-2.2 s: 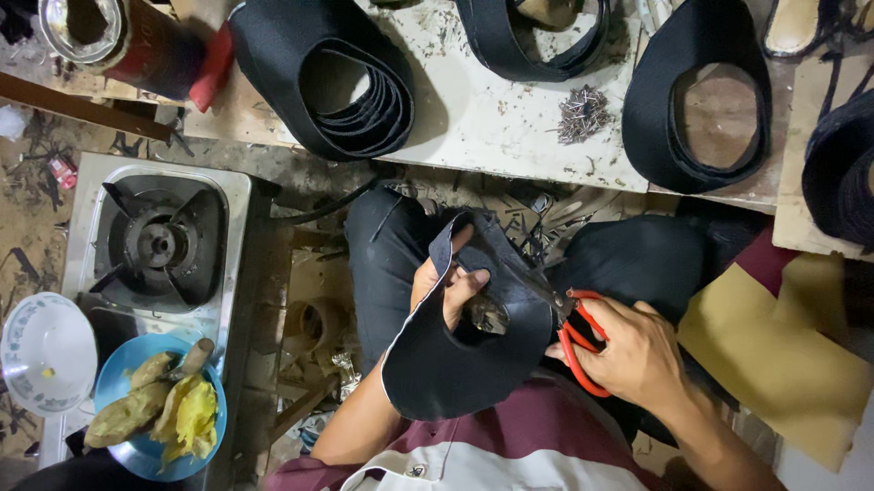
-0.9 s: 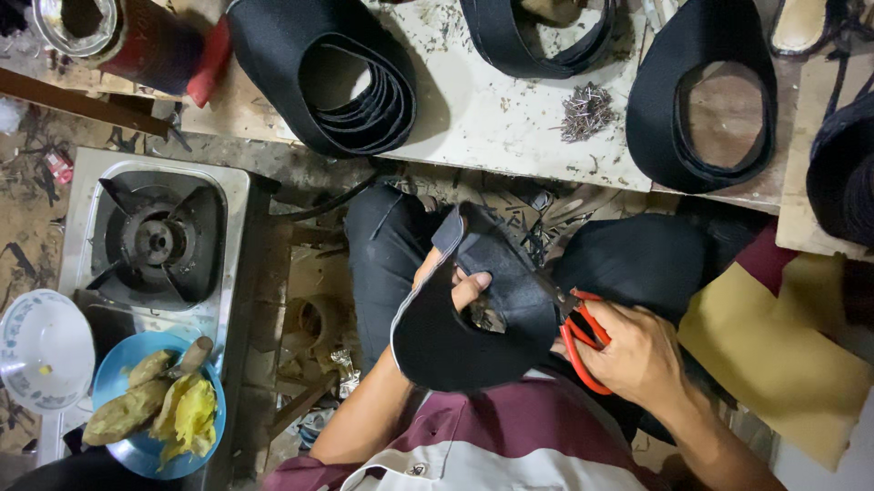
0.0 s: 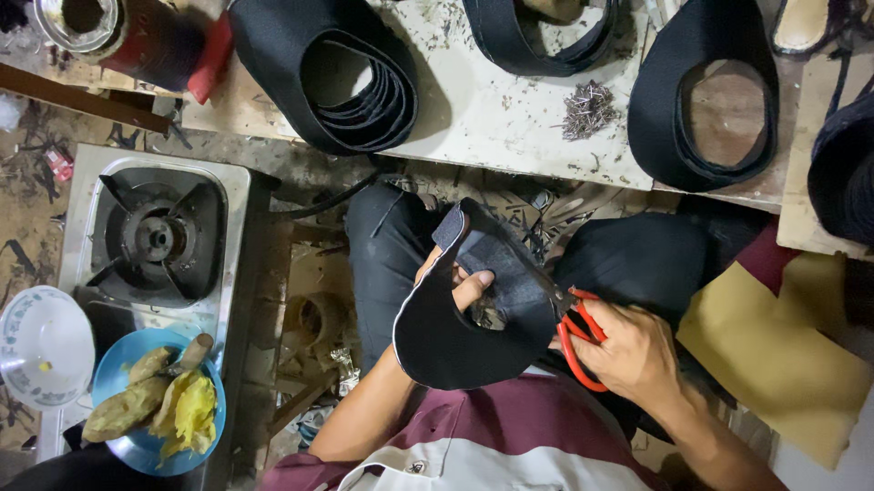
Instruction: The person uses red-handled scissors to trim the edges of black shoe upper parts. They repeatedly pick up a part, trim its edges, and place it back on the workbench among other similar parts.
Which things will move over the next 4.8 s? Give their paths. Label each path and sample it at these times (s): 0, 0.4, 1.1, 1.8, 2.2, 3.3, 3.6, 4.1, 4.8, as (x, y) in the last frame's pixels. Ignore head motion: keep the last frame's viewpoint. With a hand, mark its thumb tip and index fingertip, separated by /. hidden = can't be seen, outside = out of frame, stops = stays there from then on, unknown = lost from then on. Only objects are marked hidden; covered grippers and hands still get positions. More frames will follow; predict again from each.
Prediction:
red-handled scissors: (563, 301) (563, 299) (562, 298) (583, 266) (599, 236) (623, 219) (632, 217) (738, 207) (599, 172)
black shoe upper: (474, 303) (475, 306) (459, 273) (451, 199) (463, 184) (500, 171) (479, 156) (559, 180) (506, 293)
left hand: (486, 281)/(469, 226) (487, 285)/(483, 237) (475, 272)/(463, 216) (494, 207)/(489, 143) (509, 206)/(517, 133) (508, 206)/(524, 127) (503, 192)/(505, 114) (444, 196)/(454, 185) (540, 344)/(555, 334)
right hand: (556, 344)/(575, 309) (558, 339)/(579, 299) (557, 333)/(576, 307) (567, 308)/(594, 275) (577, 278)/(614, 246) (619, 261)/(652, 209) (598, 257)/(628, 220) (653, 283)/(666, 248) (576, 243)/(565, 203)

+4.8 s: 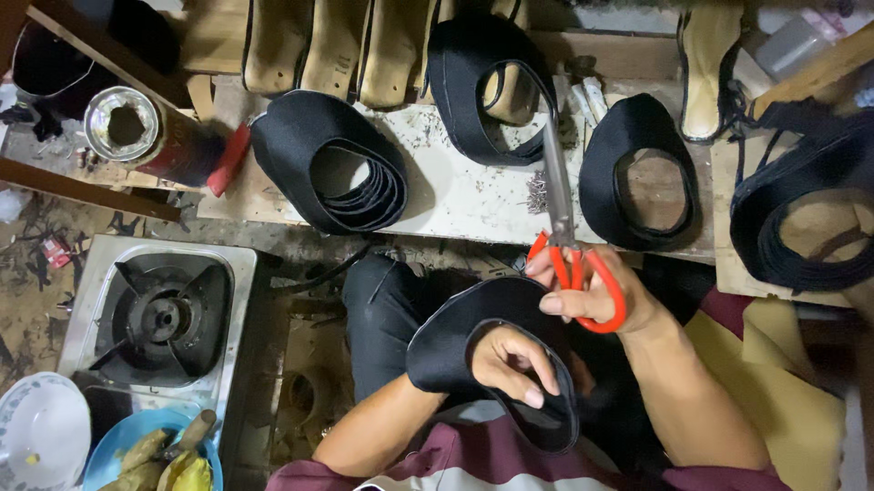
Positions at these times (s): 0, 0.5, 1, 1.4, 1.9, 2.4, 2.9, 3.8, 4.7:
red-handled scissors: (563, 239) (543, 271) (550, 273) (557, 290) (560, 321) (556, 310) (552, 307) stops
black shoe upper: (494, 352) (460, 336) (472, 333) (466, 309) (434, 299) (431, 285) (437, 277) (436, 292) (445, 299)
left hand: (530, 400)/(543, 389) (495, 281)/(498, 265) (480, 289)/(472, 251) (478, 287)/(469, 259) (467, 287)/(443, 232) (471, 277)/(434, 217) (469, 274)/(433, 220) (473, 271)/(449, 223) (480, 273)/(461, 232)
right hand: (551, 301)/(538, 267) (519, 312)/(536, 291) (534, 313)/(548, 292) (539, 326)/(561, 295) (553, 359)/(580, 322) (551, 347)/(578, 313) (544, 343)/(578, 312) (544, 337)/(569, 296) (544, 338)/(570, 299)

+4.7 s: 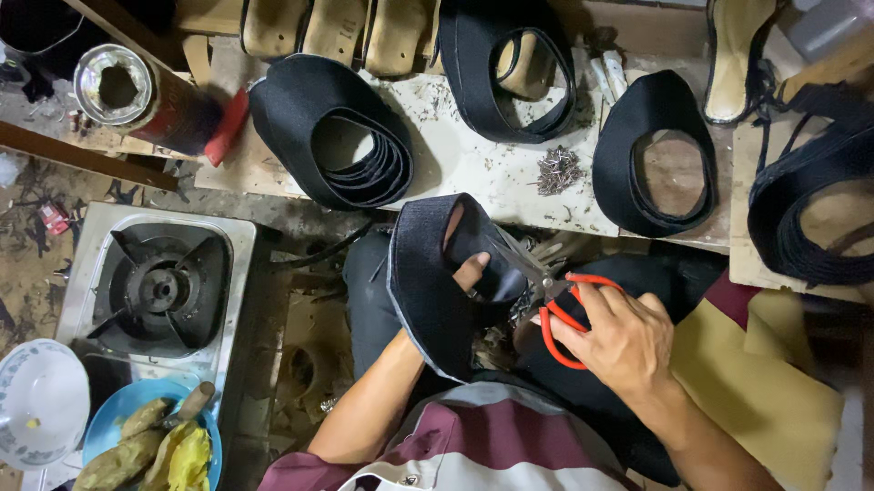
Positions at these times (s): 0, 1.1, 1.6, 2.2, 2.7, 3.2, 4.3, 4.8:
red-handled scissors: (553, 288) (557, 253) (560, 253) (574, 268) (582, 317) (554, 299) (638, 249) (611, 255)
black shoe upper: (448, 280) (446, 244) (460, 258) (447, 257) (445, 280) (494, 327) (342, 116) (330, 129)
left hand: (485, 254)/(467, 211) (499, 231)/(475, 173) (508, 237)/(487, 177) (497, 249)/(475, 191) (499, 270)/(479, 218) (481, 253)/(444, 209) (411, 224)/(412, 192) (455, 194)/(463, 156)
right hand: (547, 323)/(576, 284) (545, 285)/(578, 257) (549, 292)/(572, 268) (563, 285)/(571, 273) (536, 328)/(550, 296) (534, 343)/(521, 316) (615, 284)/(599, 271) (581, 294)/(575, 279)

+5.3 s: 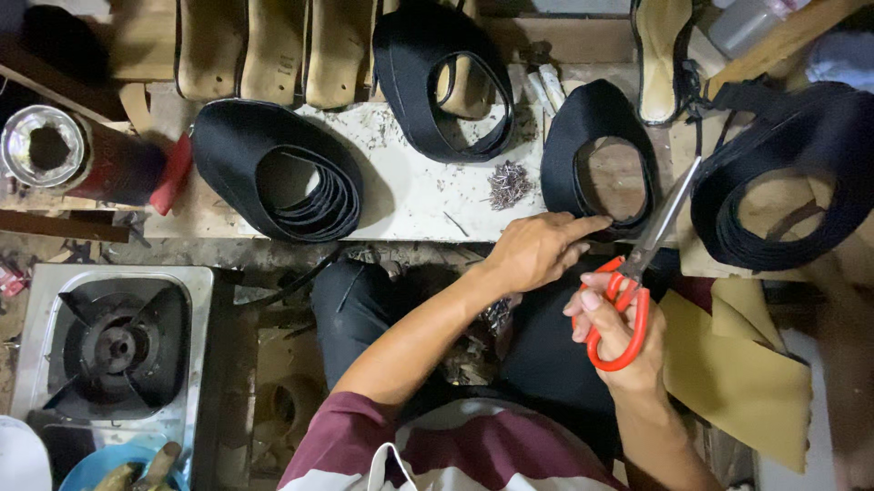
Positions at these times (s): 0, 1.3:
red-handled scissors: (635, 265) (559, 216)
black shoe upper: (598, 158) (459, 244)
left hand: (582, 253)/(606, 221) (483, 251)/(490, 208)
right hand: (592, 300)/(590, 280) (524, 269)/(542, 233)

